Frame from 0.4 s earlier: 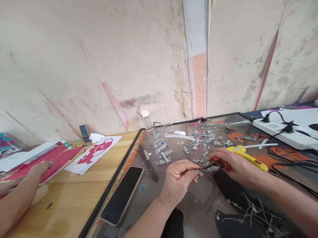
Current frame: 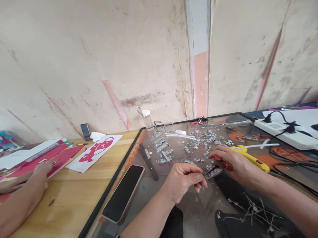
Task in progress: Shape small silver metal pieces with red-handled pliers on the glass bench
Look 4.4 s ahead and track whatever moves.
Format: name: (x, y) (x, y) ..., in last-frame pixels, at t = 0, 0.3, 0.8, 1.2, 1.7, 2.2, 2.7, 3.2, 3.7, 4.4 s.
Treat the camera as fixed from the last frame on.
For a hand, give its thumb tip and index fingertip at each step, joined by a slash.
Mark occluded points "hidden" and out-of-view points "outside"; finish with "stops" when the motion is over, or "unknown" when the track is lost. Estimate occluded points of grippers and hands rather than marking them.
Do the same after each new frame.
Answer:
red-handled pliers: (219, 165) (219, 166) (219, 168) (220, 166) (222, 155) (221, 157) (221, 158) (220, 157) (220, 155) (215, 158)
thin silver metal piece: (205, 177) (205, 179) (206, 180) (206, 179) (202, 167) (201, 170) (202, 171) (199, 166) (197, 162) (189, 158)
left hand: (204, 175)/(205, 179) (205, 178)/(204, 182) (205, 179)/(204, 182) (205, 179)/(205, 181) (199, 169)/(200, 172) (200, 170)/(200, 174) (200, 171)/(200, 174) (197, 167)/(197, 168) (195, 165)/(196, 158) (191, 161)/(191, 161)
right hand: (222, 163)/(210, 160) (221, 166)/(208, 161) (219, 168)/(210, 167) (222, 164)/(211, 164) (231, 153)/(217, 146) (230, 152)/(218, 148) (226, 152)/(218, 150) (227, 153)/(217, 149) (228, 157)/(215, 152) (226, 159)/(214, 155)

